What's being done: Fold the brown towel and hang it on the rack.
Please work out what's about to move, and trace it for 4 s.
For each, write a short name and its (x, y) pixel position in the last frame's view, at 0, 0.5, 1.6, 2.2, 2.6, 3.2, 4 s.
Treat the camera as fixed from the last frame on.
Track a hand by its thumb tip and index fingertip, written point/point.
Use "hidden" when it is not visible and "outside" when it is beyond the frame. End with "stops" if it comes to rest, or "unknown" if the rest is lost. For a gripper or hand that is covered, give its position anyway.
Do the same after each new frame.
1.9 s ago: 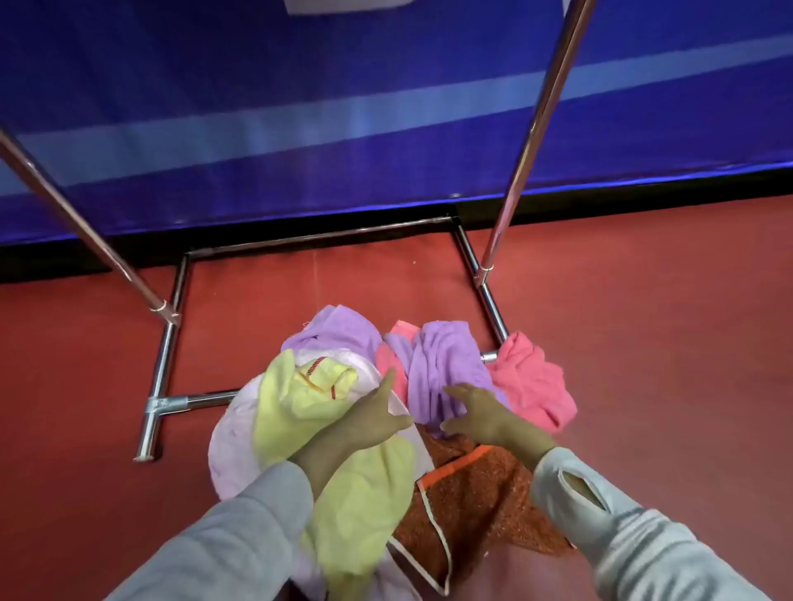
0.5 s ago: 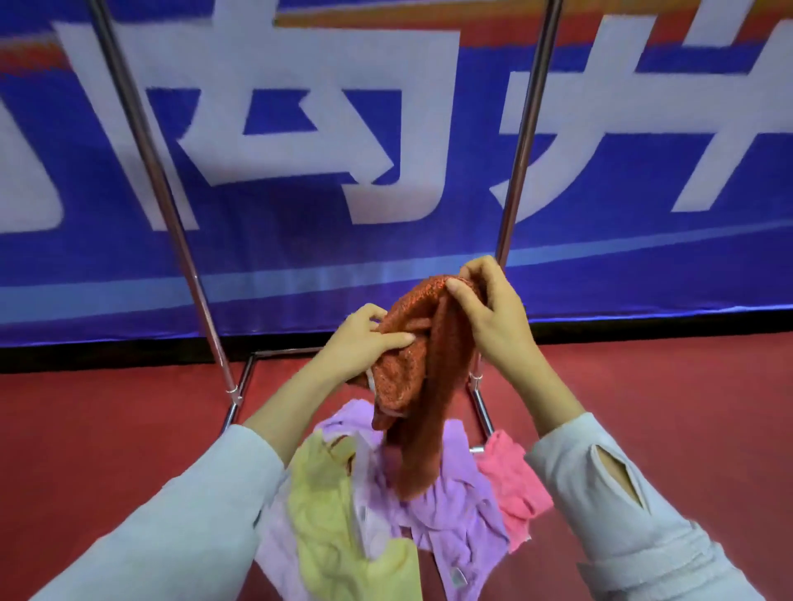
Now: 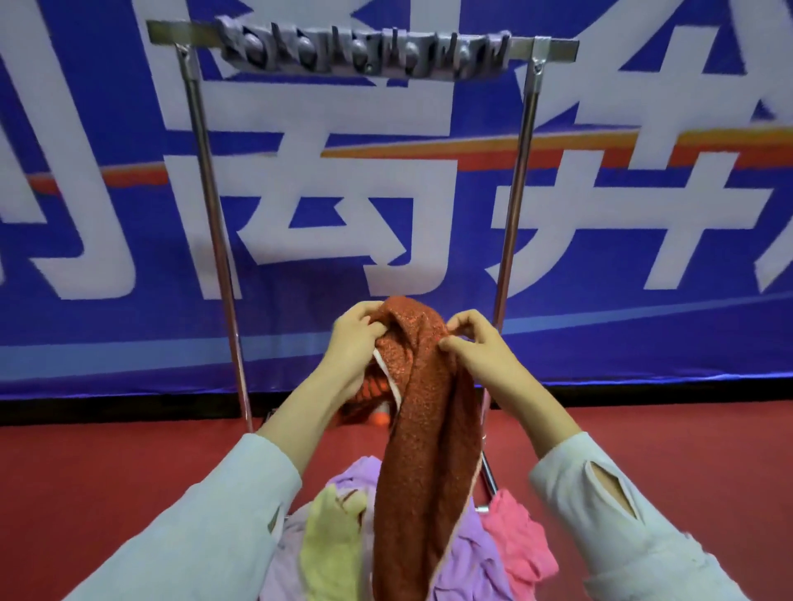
brown towel: (425, 440) (381, 374) (361, 381) (334, 470) (381, 467) (379, 417) (394, 437)
left hand: (383, 330)/(396, 310) (380, 293)/(381, 306) (369, 280)/(372, 279) (385, 295)/(385, 308) (392, 323)/(379, 340) (371, 367)/(374, 370) (397, 346)/(399, 356)
right hand: (443, 336)/(445, 330) (409, 324)/(415, 313) (453, 296)/(452, 295) (414, 297)/(409, 300) (436, 309)/(428, 309) (425, 331)/(416, 331) (402, 372)/(412, 367)

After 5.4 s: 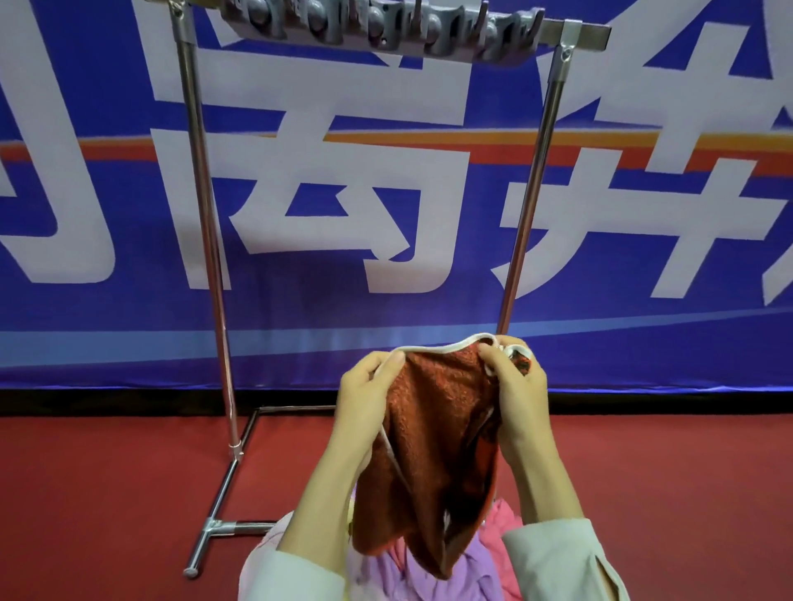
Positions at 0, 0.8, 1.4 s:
brown towel: (434, 446) (418, 465) (410, 484)
left hand: (402, 354)/(411, 370) (395, 371)/(393, 370) (419, 370)/(418, 371)
right hand: (473, 342)/(479, 346) (471, 345)/(476, 362) (433, 373)/(432, 370)

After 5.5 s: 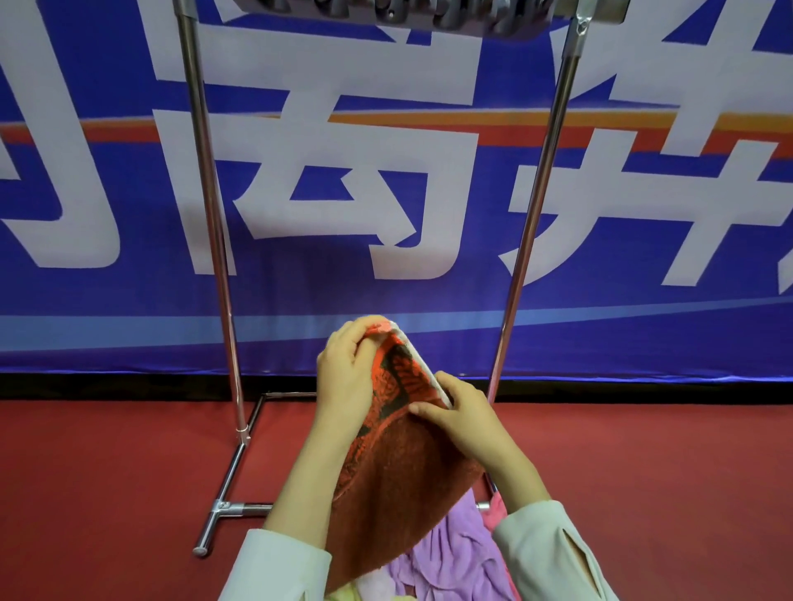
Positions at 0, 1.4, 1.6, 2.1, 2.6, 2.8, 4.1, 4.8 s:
brown towel: (396, 465) (374, 458) (392, 439) (418, 444) (405, 483) (399, 475) (388, 431) (413, 450)
left hand: (377, 332)/(396, 323) (300, 330)/(308, 321) (291, 343)/(294, 333) (312, 346)/(317, 370) (401, 350)/(400, 363) (408, 348)/(415, 361) (368, 338)/(386, 334) (353, 348)/(347, 347)
right hand: (410, 405)/(430, 405) (487, 399)/(489, 399) (503, 385)/(506, 384) (551, 366)/(544, 363) (423, 359)/(425, 357) (416, 355)/(412, 355) (430, 408)/(455, 403) (472, 361)/(488, 361)

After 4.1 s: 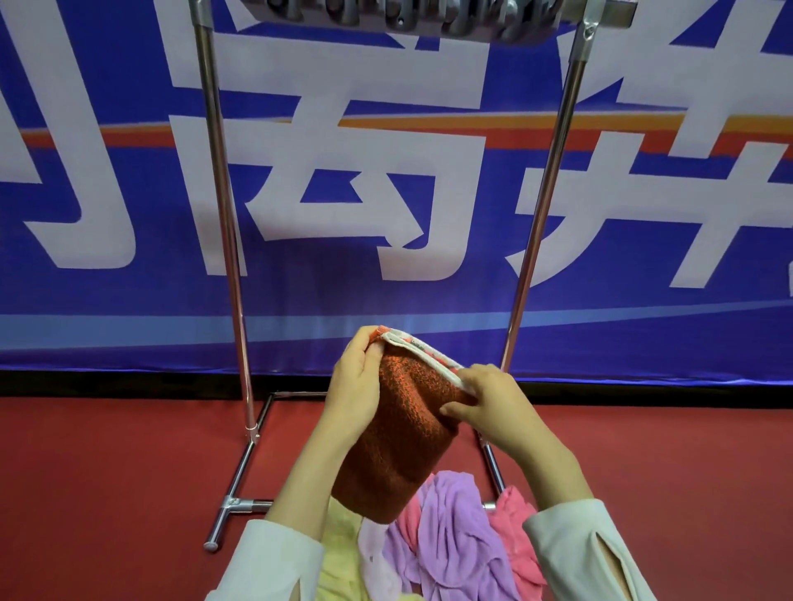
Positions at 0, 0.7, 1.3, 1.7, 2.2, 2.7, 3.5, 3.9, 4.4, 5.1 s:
brown towel: (396, 427) (421, 447) (404, 447) (397, 474) (398, 486) (394, 486) (430, 463) (438, 433) (443, 446) (430, 437)
left hand: (377, 337)/(395, 333) (362, 347)/(356, 345) (416, 352)/(385, 345) (416, 352)/(395, 344) (406, 363)/(426, 356) (421, 379)/(435, 363) (434, 370)/(415, 349) (430, 357)/(409, 334) (463, 437)/(467, 408) (439, 380)/(446, 378)
right hand: (438, 406)/(462, 401) (479, 360)/(495, 360) (446, 376)/(432, 379) (439, 388)/(414, 371) (424, 389)/(421, 384) (415, 383)/(417, 376) (441, 353)/(468, 316) (450, 344)/(446, 331) (468, 317)/(464, 307) (467, 323)/(459, 342)

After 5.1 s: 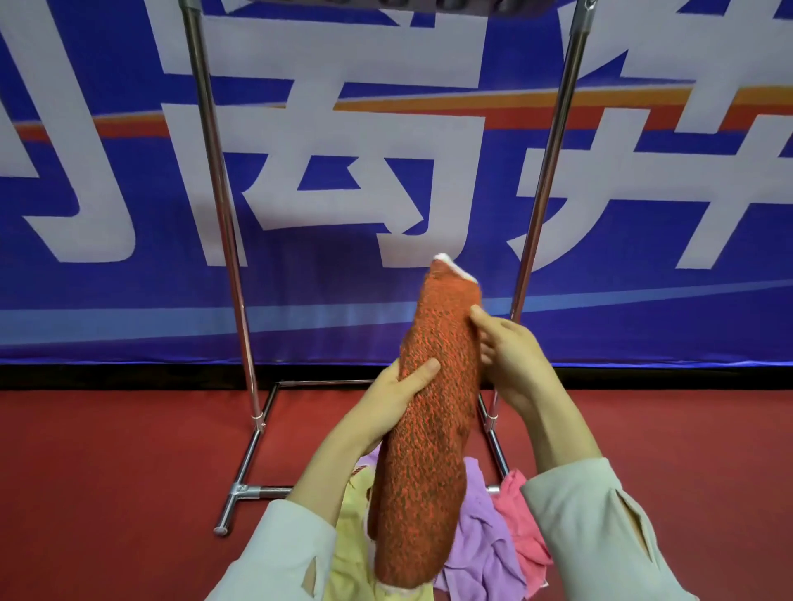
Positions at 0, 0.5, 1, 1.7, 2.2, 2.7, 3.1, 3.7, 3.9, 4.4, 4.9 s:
brown towel: (430, 421) (417, 384) (419, 396) (420, 410) (421, 380) (437, 406) (442, 398) (434, 383) (434, 393) (425, 389) (439, 375)
left hand: (438, 364)/(446, 363) (395, 320)/(407, 315) (378, 319)/(391, 325) (411, 343)/(399, 307) (416, 372)/(420, 322) (442, 367)/(403, 306) (439, 381)/(447, 377) (419, 346)/(442, 372) (398, 341)/(440, 373) (400, 338)/(444, 372) (421, 417)/(427, 357)
right hand: (466, 307)/(458, 326) (406, 377)/(406, 364) (416, 438)/(408, 410) (443, 372)/(434, 325) (434, 381)/(441, 338) (451, 353)/(451, 341) (458, 330)/(463, 329) (437, 350)/(428, 354) (441, 346)/(425, 360) (419, 376)/(452, 352) (446, 341)/(445, 349)

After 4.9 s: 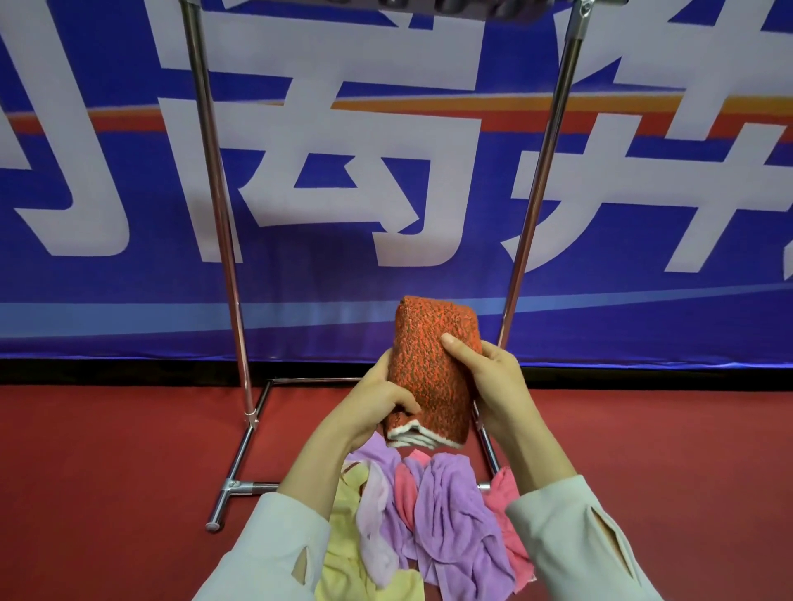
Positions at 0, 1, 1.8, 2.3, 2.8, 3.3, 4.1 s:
brown towel: (432, 372) (434, 388) (428, 392) (420, 389) (413, 392) (427, 384) (416, 410)
left hand: (415, 413)/(421, 354) (436, 361)/(427, 340) (417, 314)/(418, 316) (415, 318)/(414, 320) (407, 326)/(402, 323) (420, 331)/(442, 350) (429, 374)/(438, 363)
right hand: (440, 339)/(439, 346) (436, 339)/(439, 331) (437, 319)/(449, 313) (440, 316)/(460, 322) (428, 329)/(419, 354) (430, 356)/(419, 339) (445, 329)/(423, 339)

